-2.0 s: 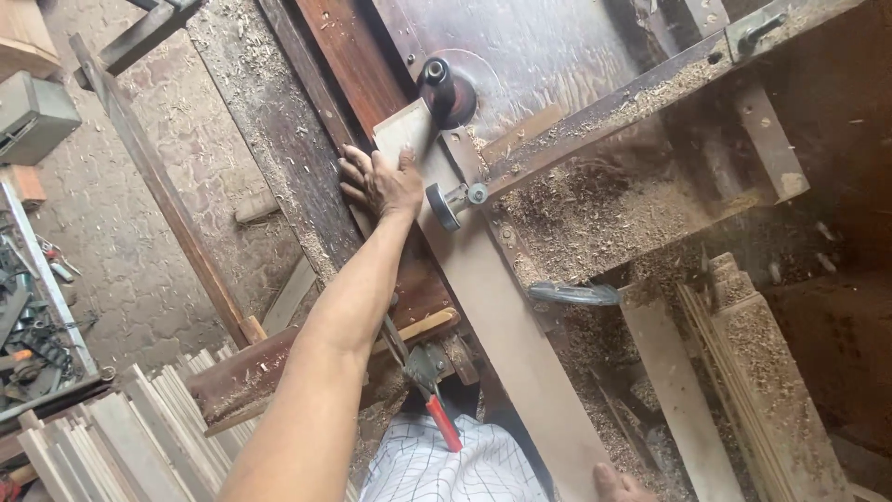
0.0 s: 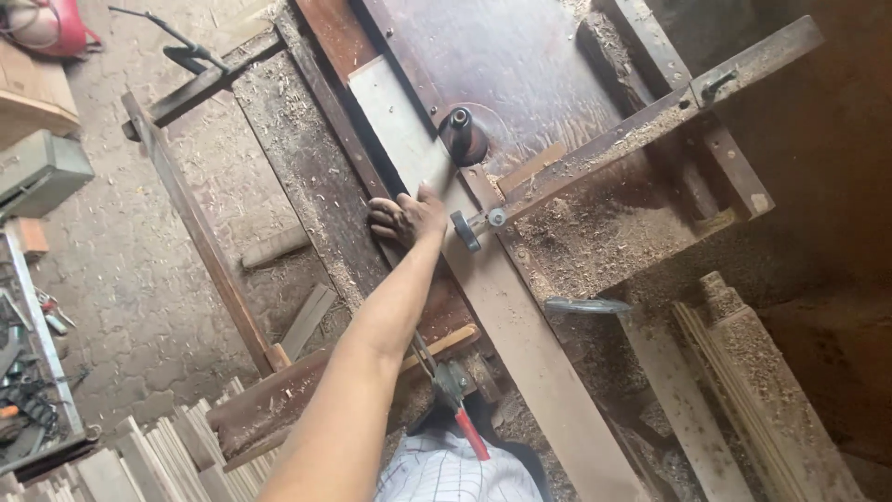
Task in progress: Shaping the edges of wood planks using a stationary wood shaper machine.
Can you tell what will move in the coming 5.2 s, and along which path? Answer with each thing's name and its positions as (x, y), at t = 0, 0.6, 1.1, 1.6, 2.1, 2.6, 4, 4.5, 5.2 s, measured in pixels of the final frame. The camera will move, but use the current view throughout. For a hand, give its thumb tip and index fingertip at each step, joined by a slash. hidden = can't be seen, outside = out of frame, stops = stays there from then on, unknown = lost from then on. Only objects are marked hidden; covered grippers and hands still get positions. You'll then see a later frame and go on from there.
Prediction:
long pale wooden plank: (491, 286) (467, 265) (437, 211) (415, 162) (429, 179) (410, 178) (404, 154) (418, 178) (414, 163)
left hand: (424, 183)/(398, 197) (404, 159)/(377, 171) (372, 111)/(348, 125) (341, 60)/(326, 79) (367, 109)/(337, 121) (423, 198)/(402, 211) (402, 154)/(375, 167) (442, 246)/(428, 253) (433, 230)/(428, 237)

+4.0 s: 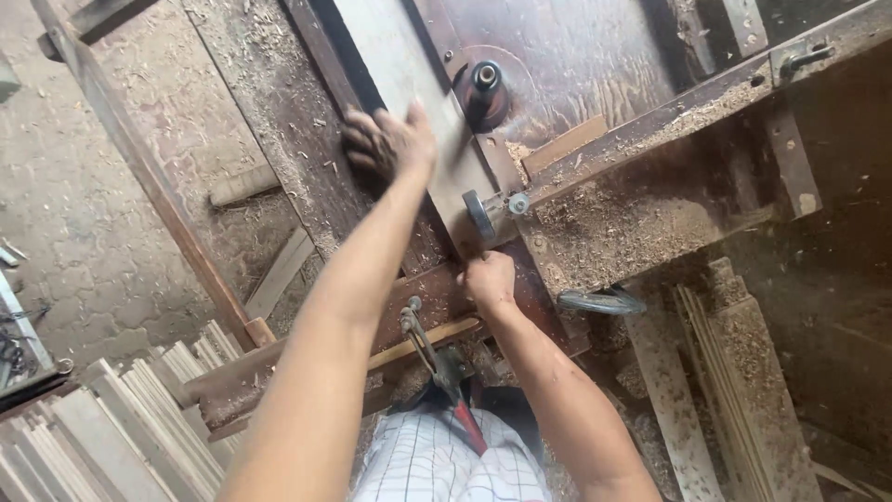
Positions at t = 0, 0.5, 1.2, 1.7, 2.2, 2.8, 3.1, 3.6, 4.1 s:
long pale wooden plank: (418, 105) (435, 135) (426, 115) (422, 89) (408, 80) (372, 23) outside outside hidden
left hand: (411, 102)/(378, 116) (450, 213)/(433, 218) (439, 193)/(432, 200) (427, 146)/(419, 154) (408, 106)/(399, 117) (360, 16)/(352, 29) (343, 67)/(337, 77) outside (399, 295)/(378, 280)
right hand: (470, 257)/(465, 274) (486, 288)/(483, 294) (619, 292)/(633, 275) (628, 290)/(630, 277) (626, 280)/(626, 268) (617, 263)/(618, 251) (618, 254)/(620, 244) (614, 245)/(616, 237) (612, 271)/(646, 247)

